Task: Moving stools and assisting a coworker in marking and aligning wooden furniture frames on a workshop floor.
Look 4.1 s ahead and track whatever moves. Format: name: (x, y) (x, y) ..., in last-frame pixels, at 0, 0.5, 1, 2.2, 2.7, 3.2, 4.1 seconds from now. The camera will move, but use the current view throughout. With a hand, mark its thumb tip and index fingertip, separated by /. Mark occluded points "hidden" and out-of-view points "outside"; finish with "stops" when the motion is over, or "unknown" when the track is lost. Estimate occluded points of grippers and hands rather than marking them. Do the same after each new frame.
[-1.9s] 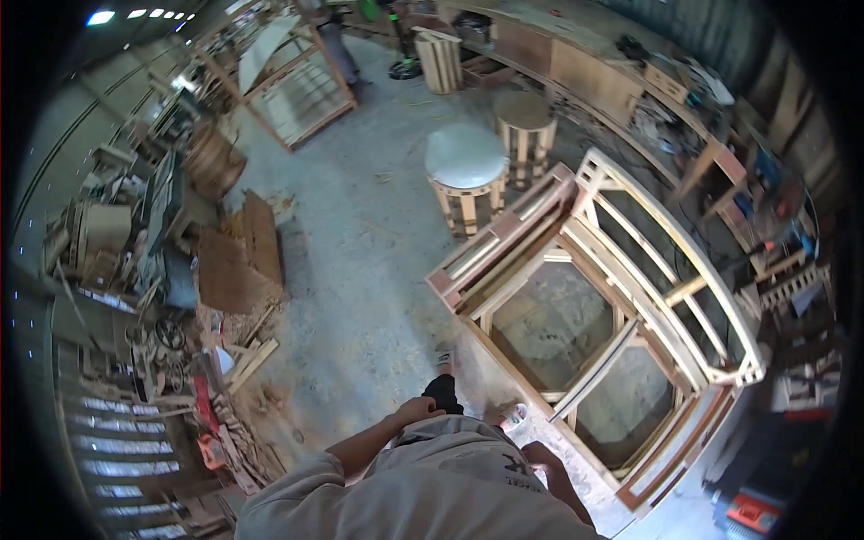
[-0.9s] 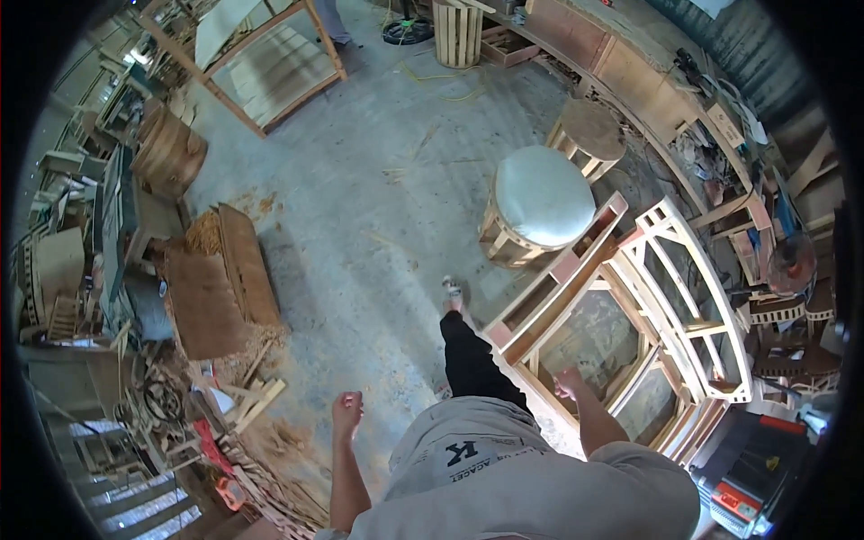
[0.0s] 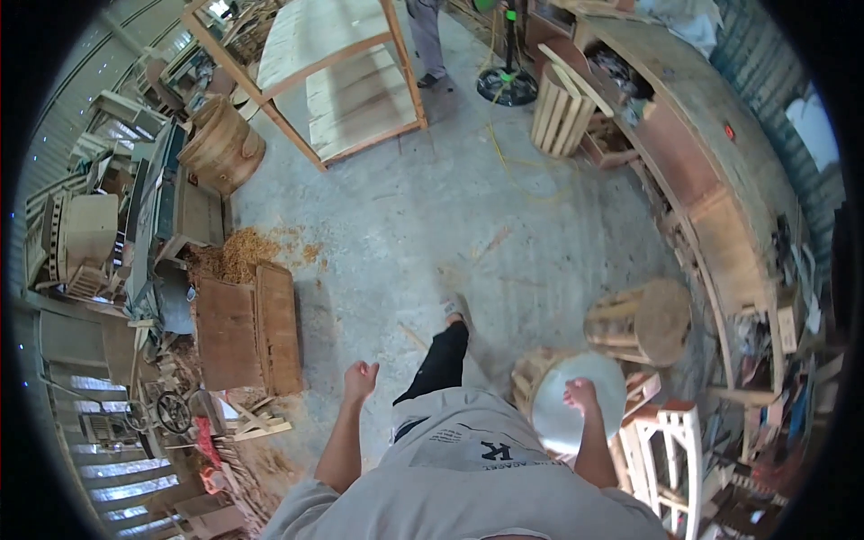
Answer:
left hand: (377, 363)/(368, 373) (414, 245)/(410, 255) (443, 214)/(442, 233) (371, 87)/(374, 95) (553, 147)/(562, 150) (511, 138)/(516, 142) (477, 129)/(489, 131)
right hand: (567, 382)/(567, 389) (592, 290)/(592, 296) (597, 189)/(596, 193) unknown

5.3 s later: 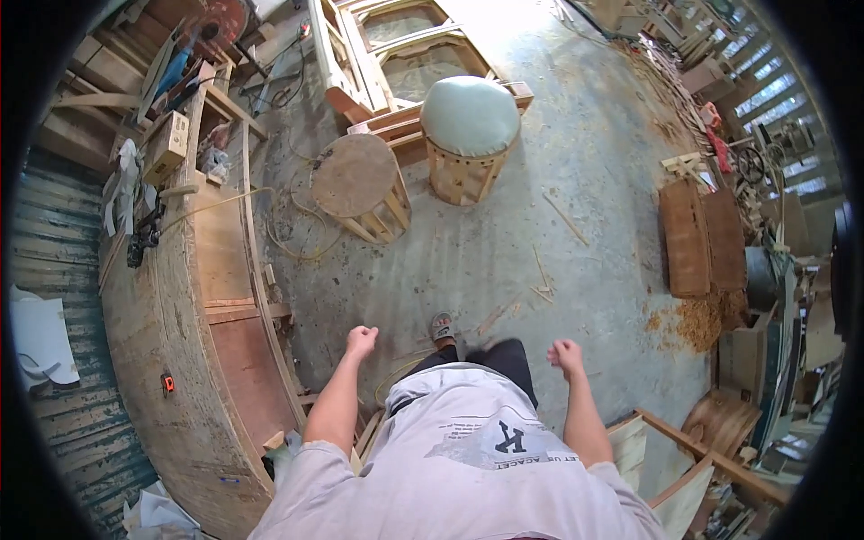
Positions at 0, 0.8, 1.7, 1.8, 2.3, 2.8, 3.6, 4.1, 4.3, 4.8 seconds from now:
wooden stool with pale blue cushion: (468, 131) (470, 128) (474, 135) (473, 135) (473, 138) (521, 247) hidden hidden hidden hidden
wooden stool with plain round top: (359, 186) (359, 186) (341, 228) (332, 236) (331, 232) (356, 237) (356, 237) (356, 237) (356, 237) hidden
left hand: (377, 328)/(375, 337) (338, 239)/(337, 247) (314, 241)/(317, 250) (307, 253)/(312, 262) (310, 255)/(306, 261) (328, 222)/(324, 228) (478, 68)/(475, 72) outside outside outside
right hand: (555, 344)/(552, 347) (496, 148)/(492, 171) (524, 149)/(513, 165) (527, 156)/(516, 170) (520, 159)/(512, 159) (538, 302)/(525, 295) (608, 174)/(600, 180) (625, 32)/(625, 36) (602, 23)/(603, 27) outside

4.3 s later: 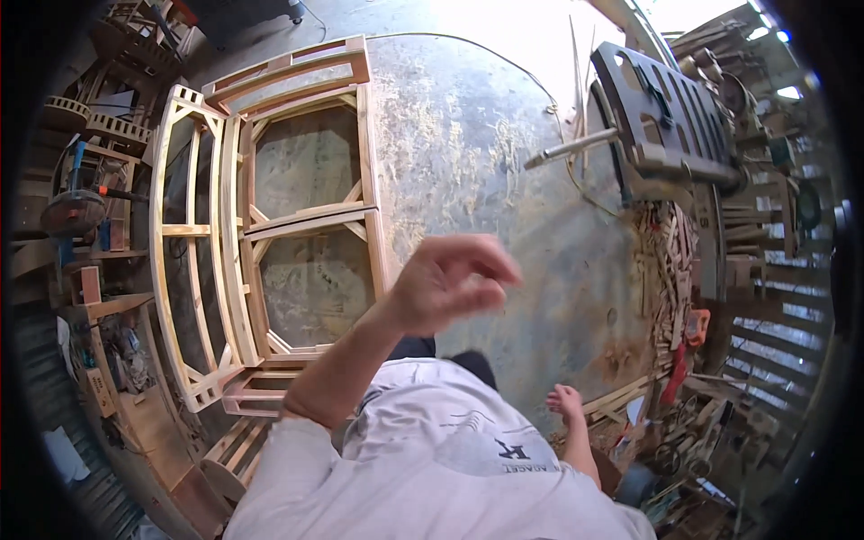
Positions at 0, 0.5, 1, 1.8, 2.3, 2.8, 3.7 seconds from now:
right hand: (558, 384)/(556, 386) (548, 154)/(547, 163) outside outside outside outside outside

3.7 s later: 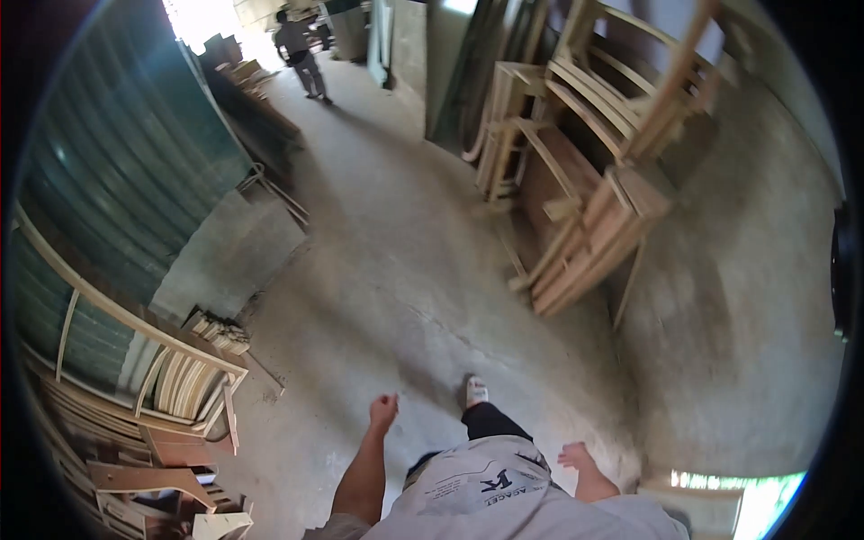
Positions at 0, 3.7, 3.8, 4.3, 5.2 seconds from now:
left hand: (395, 397)/(395, 405) (266, 21)/(263, 24) (266, 21)/(263, 24) (284, 43)/(284, 45) (286, 55)/(286, 55)
right hand: (558, 452)/(558, 456) (319, 44)/(319, 45) (318, 44)/(318, 45) (320, 50)/(320, 51) (312, 40)/(312, 41)

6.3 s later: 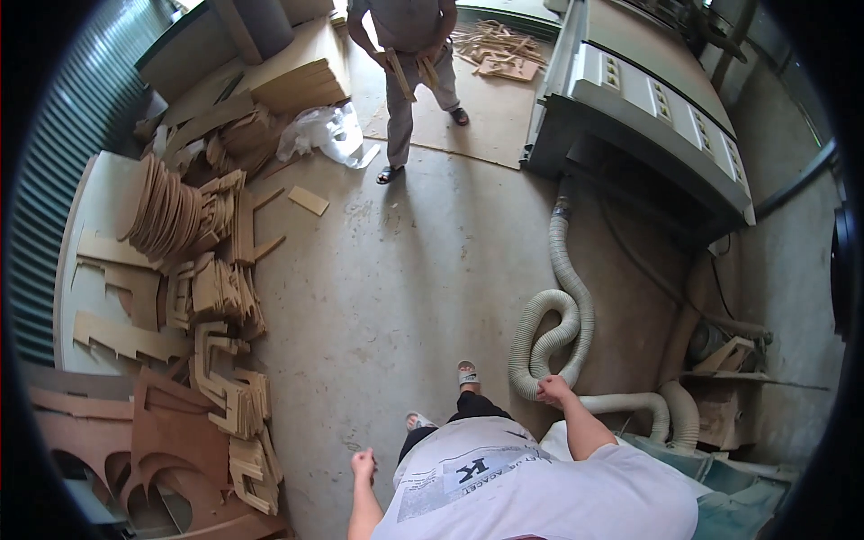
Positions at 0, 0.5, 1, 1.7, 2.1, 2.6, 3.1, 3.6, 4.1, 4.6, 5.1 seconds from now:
left hand: (370, 448)/(371, 457) (390, 491)/(397, 498) (434, 538)/outside outside/(474, 539) outside outside outside outside outside unknown
right hand: (541, 380)/(539, 386) (510, 376)/(513, 379) (489, 417)/(499, 418) (301, 449)/(305, 447) (341, 531)/(343, 527) outside outside outside unknown

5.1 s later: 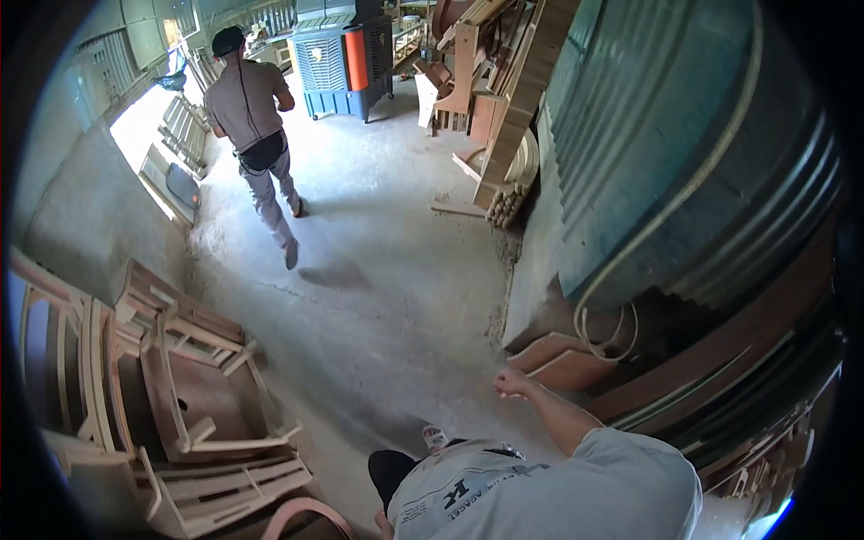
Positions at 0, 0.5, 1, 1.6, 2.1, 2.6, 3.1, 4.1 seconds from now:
left hand: (383, 501)/(382, 506) (278, 354)/(277, 361) (263, 240)/(262, 245) (257, 170)/(257, 176) (251, 124)/(251, 126) (251, 129)/(250, 133) (240, 91)/(240, 93) (281, 60)/(279, 63)
right hand: (495, 382)/(498, 388) (422, 309)/(427, 314) (395, 240)/(395, 246) (336, 142)/(337, 145) (324, 134)/(325, 138) (295, 84)/(296, 86) (275, 84)/(277, 86) (293, 60)/(295, 62)

